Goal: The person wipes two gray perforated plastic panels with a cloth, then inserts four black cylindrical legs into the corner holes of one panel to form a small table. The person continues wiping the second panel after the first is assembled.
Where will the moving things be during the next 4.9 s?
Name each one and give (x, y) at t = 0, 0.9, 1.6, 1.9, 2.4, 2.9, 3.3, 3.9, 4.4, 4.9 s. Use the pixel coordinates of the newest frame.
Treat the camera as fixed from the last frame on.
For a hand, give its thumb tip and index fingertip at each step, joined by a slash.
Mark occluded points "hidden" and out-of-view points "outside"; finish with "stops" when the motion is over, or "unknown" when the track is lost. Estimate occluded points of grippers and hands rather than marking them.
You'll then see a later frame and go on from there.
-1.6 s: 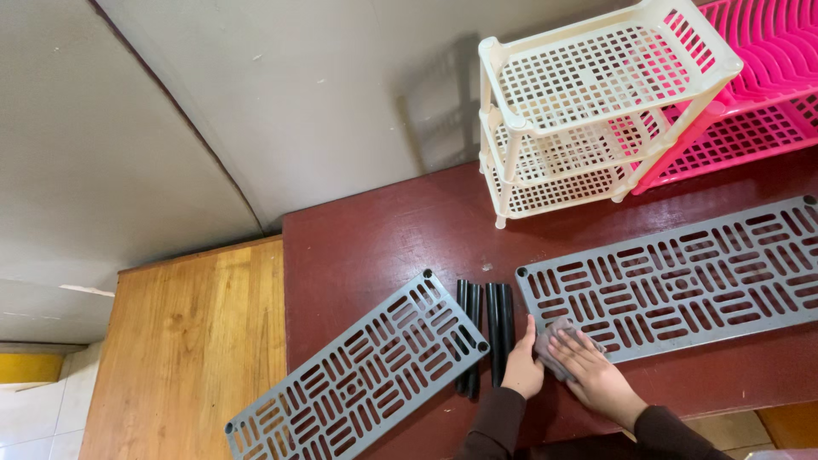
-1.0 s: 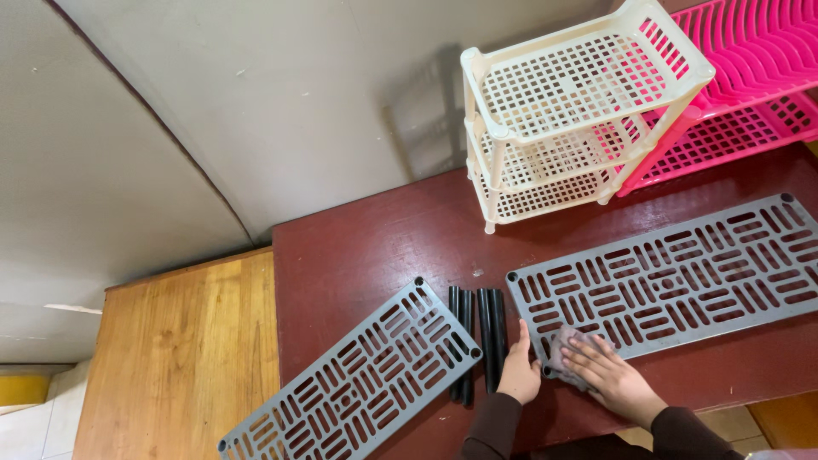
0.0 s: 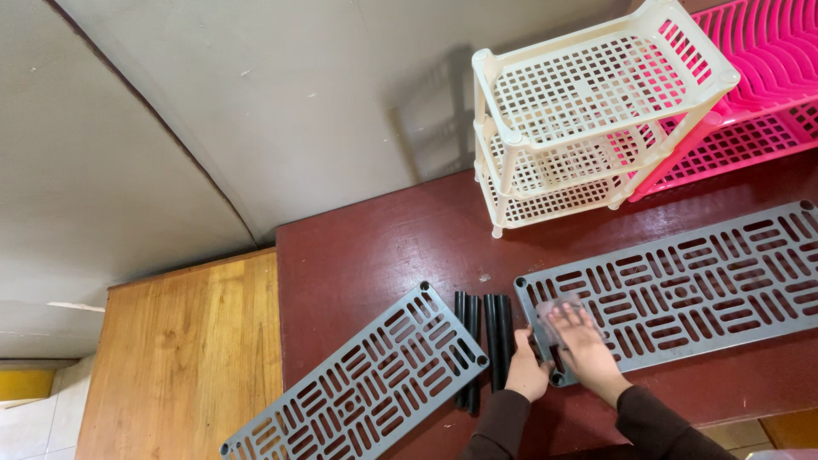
small gray cloth: (561, 318) (642, 298) (706, 284) (639, 296) (704, 259) (669, 255) (582, 273) (589, 266) (599, 266) (585, 277)
left hand: (549, 363)/(531, 331) (548, 362)/(523, 322) (562, 362)/(522, 318) (560, 350)/(521, 314) (559, 340)/(520, 318) (561, 339)/(522, 317) (564, 338)/(524, 317) (556, 346)/(525, 315) stops
right hand: (560, 339)/(553, 311) (663, 323)/(641, 294) (717, 310)/(706, 277) (636, 319)/(632, 289) (694, 272)/(701, 244) (676, 281)/(664, 249) (588, 296)/(579, 266) (585, 288)/(584, 259) (596, 293)/(595, 263) (594, 308)/(579, 276)

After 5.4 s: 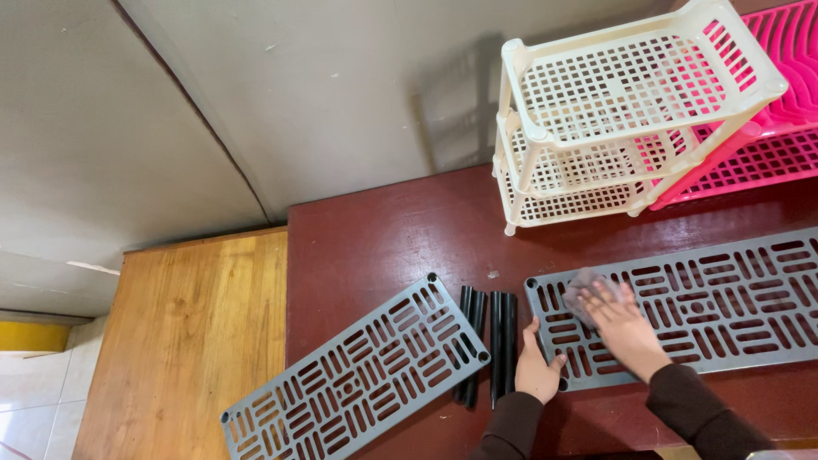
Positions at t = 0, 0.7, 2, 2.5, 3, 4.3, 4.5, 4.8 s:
small gray cloth: (591, 294) (718, 287) (752, 309) (673, 339) (722, 339) outside outside outside
left hand: (560, 356)/(534, 317) (557, 354)/(530, 315) (554, 353)/(528, 313) (555, 353)/(528, 314) (554, 355)/(528, 315) (556, 359)/(529, 318) (553, 358)/(513, 319) (555, 339)/(532, 314)
right hand: (610, 325)/(584, 295) (726, 310)/(716, 280) (754, 341)/(741, 306) (673, 369)/(660, 336) (714, 366)/(705, 332) (816, 305)/outside outside outside

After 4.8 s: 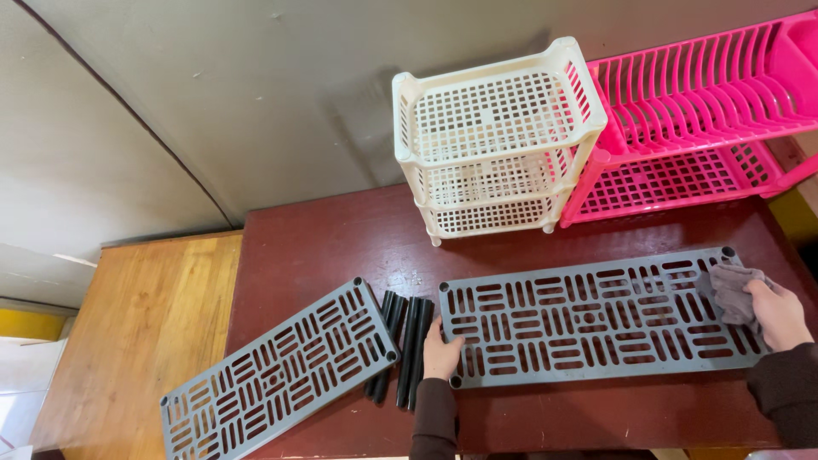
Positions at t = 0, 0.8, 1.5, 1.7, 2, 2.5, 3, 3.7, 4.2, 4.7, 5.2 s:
gray perforated plastic panel: (588, 317) (615, 298) (590, 322) (590, 319) (588, 321) (587, 319) (583, 317) (586, 315) (585, 317) (579, 316) (575, 313)
small gray cloth: (731, 293) (807, 313) (789, 339) (772, 330) (734, 297) (554, 318) (538, 318) (486, 317) (482, 335) (479, 353) (495, 355)
left hand: (461, 337)/(446, 313) (431, 323)/(429, 294) (459, 382)/(448, 367) (466, 388)/(456, 373) (469, 391)/(457, 377) (493, 385)/(466, 339) (489, 385)/(464, 343) (478, 387)/(467, 360) (479, 390)/(468, 363) (471, 389)/(465, 361) (470, 384)/(461, 365)
right hand: (748, 276)/(742, 269) (792, 279)/(780, 265) (776, 312)/(769, 306) (769, 312)/(764, 308) (737, 305)/(742, 303) (548, 342)/(542, 311) (533, 336)/(539, 313) (487, 340)/(481, 312) (483, 361)/(471, 334) (479, 378)/(471, 351) (495, 380)/(487, 351)

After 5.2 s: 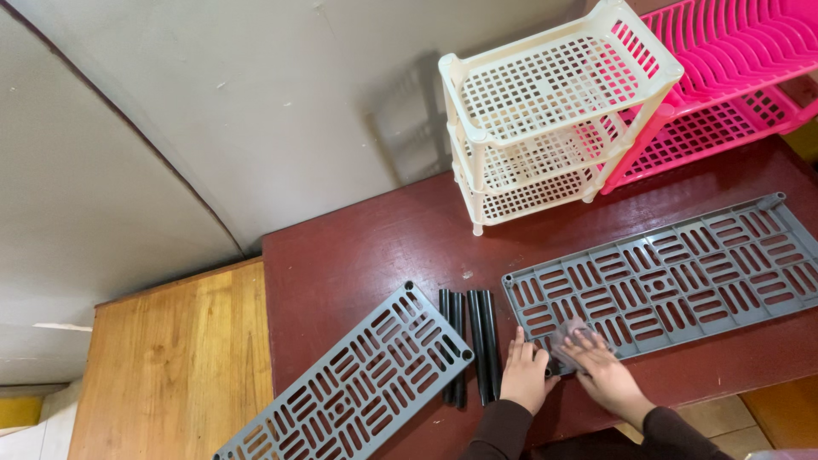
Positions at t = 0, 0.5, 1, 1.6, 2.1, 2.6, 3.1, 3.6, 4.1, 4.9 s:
small gray cloth: (573, 342) (582, 344) (634, 339) (660, 326) (645, 331) (673, 327) (805, 296) (813, 294) (809, 294) (730, 310)
left hand: (557, 376)/(543, 359) (554, 377)/(543, 359) (556, 378)/(548, 360) (568, 379)/(561, 361) (607, 366)/(601, 358) (614, 363)/(603, 355) (629, 366)/(609, 349) (633, 364)/(610, 331) (640, 363)/(606, 320) (638, 364)/(604, 320)
right hand: (578, 367)/(563, 339) (591, 372)/(575, 342) (628, 365)/(621, 336) (660, 353)/(645, 325) (651, 359)/(625, 328) (672, 352)/(657, 328) (782, 304)/(783, 279) (795, 306)/(791, 281) (797, 309)/(788, 292) (724, 328)/(713, 304)

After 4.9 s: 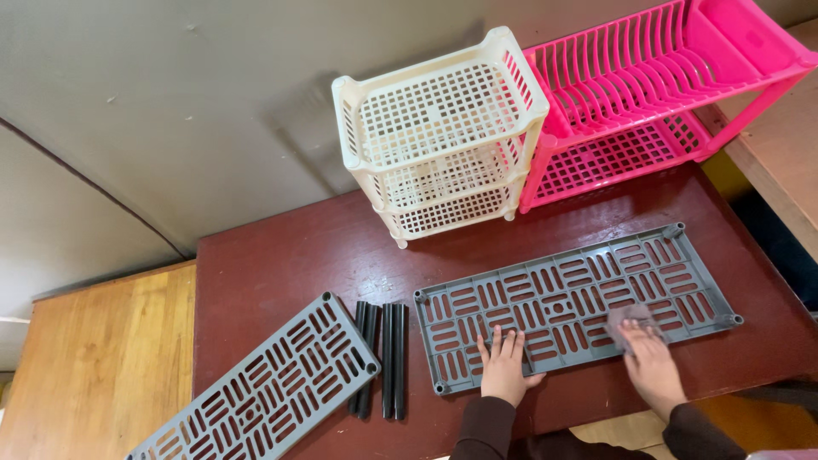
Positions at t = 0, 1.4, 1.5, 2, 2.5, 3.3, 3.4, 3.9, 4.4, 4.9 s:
small gray cloth: (631, 326) (683, 285) (667, 287) (675, 284) (658, 284) (580, 305) (607, 297) (573, 306) (584, 301) (542, 309)
left hand: (544, 376)/(518, 332) (548, 375)/(521, 332) (549, 377)/(522, 333) (548, 379)/(522, 334) (550, 379)/(524, 334) (548, 380)/(524, 334) (546, 380)/(525, 334) (536, 382)/(527, 338) (480, 362)/(433, 331) (447, 367)/(426, 329)
right hand: (625, 343)/(618, 320) (666, 296)/(675, 271) (650, 298)/(657, 273) (659, 294)/(665, 267) (642, 296)/(646, 268) (579, 327)/(570, 295) (615, 321)/(598, 292) (575, 329)/(562, 299) (571, 316)/(571, 286) (555, 334)/(536, 309)

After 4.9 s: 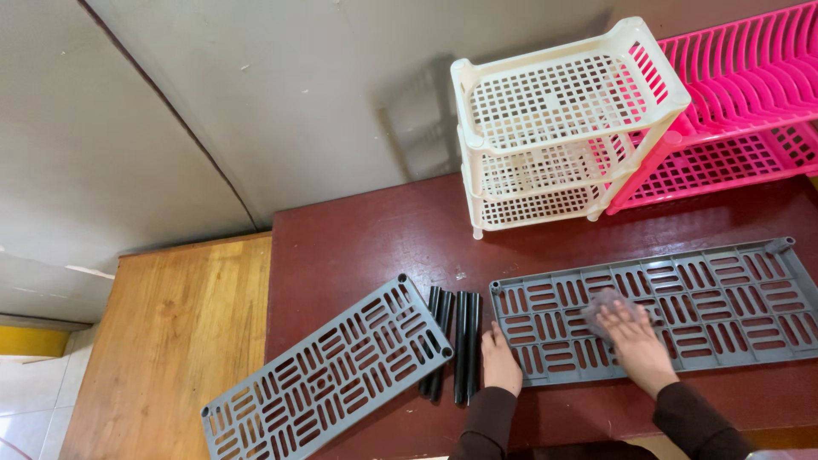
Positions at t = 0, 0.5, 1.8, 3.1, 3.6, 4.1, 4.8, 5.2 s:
small gray cloth: (611, 313) (561, 322) (521, 323) (589, 287) (588, 289) (602, 292) (649, 285) (720, 279)
left hand: (507, 360)/(489, 320) (502, 356)/(491, 320) (507, 357)/(494, 319) (515, 362)/(501, 320) (593, 385)/(571, 328) (593, 389)/(572, 334) (643, 373)/(603, 317) (649, 385)/(608, 321)
right hand: (623, 339)/(604, 312) (557, 345)/(551, 316) (535, 343)/(536, 316) (588, 302)/(591, 276) (599, 312)/(573, 287) (610, 317)/(593, 293) (652, 316)/(634, 285) (705, 290)/(711, 263)

